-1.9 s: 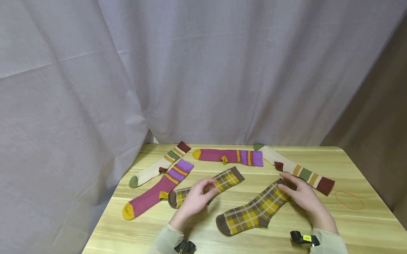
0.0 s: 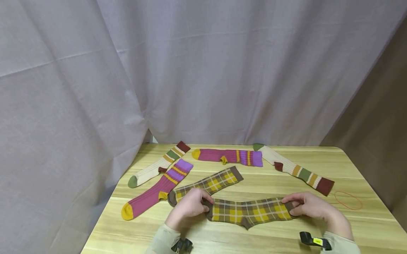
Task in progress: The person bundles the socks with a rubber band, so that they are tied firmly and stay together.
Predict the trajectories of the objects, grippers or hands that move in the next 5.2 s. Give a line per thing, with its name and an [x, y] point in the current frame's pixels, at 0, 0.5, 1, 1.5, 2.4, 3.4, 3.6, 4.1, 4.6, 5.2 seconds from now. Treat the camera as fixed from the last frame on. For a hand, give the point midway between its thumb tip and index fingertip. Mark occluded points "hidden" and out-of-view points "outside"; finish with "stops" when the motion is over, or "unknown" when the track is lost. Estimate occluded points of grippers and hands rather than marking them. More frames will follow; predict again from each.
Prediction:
left hand: [217, 205] [215, 207] [216, 205] [218, 201] [175, 185] [178, 191] [179, 192] [181, 191] [182, 190] [181, 194]
right hand: [293, 205] [293, 205] [293, 204] [294, 202] [263, 182] [237, 168] [237, 169] [238, 175] stops

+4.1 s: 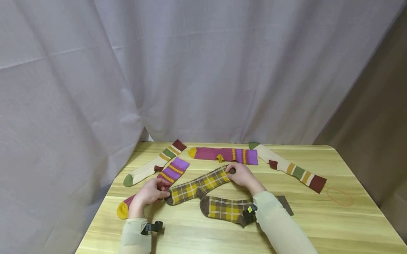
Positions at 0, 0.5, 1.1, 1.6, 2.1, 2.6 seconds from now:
left hand: [178, 189] [179, 189] [177, 192] [177, 189] [178, 182] [179, 177]
right hand: [234, 173] [233, 173] [233, 173] [233, 173] [234, 170] [239, 166]

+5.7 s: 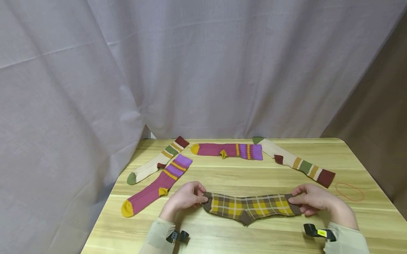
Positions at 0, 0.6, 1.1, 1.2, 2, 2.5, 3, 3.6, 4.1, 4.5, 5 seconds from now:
brown and yellow plaid sock: [247, 208] [244, 207] [241, 202] stops
magenta sock with purple cuff: [160, 186] [160, 186] [160, 186] [160, 186] [160, 186] [156, 193] [157, 194] [163, 192] [175, 187] [182, 185] [192, 185]
left hand: [213, 196] [210, 192] [207, 188] [207, 187] [183, 178] [179, 182] [178, 184] [183, 184] [190, 181] [194, 178] [201, 176]
right hand: [297, 197] [295, 198] [291, 192] [290, 190] [277, 174] [263, 174] [259, 177] [252, 180] [236, 177] [231, 173] [231, 170]

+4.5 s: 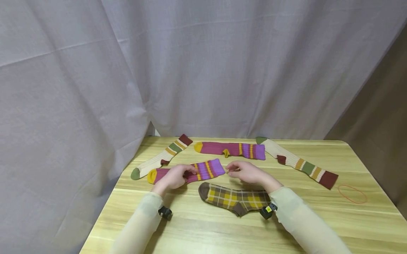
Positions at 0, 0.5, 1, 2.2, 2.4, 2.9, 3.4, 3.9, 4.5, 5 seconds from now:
magenta sock with purple cuff: [188, 174] [195, 173] [198, 174] stops
left hand: [197, 176] [204, 174] [207, 174] [208, 175] [201, 169] [171, 164] [172, 170] stops

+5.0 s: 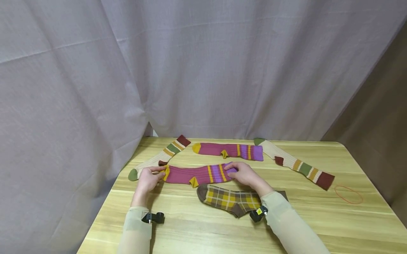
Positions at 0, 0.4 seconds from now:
right hand: [233, 171] [240, 163]

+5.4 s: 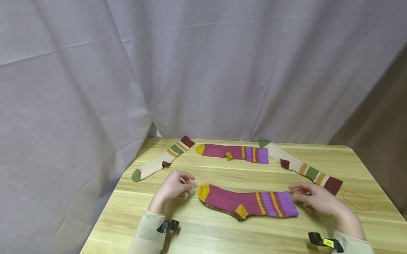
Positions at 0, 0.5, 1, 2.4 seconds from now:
right hand: [297, 190] [296, 186] [277, 175] [257, 159]

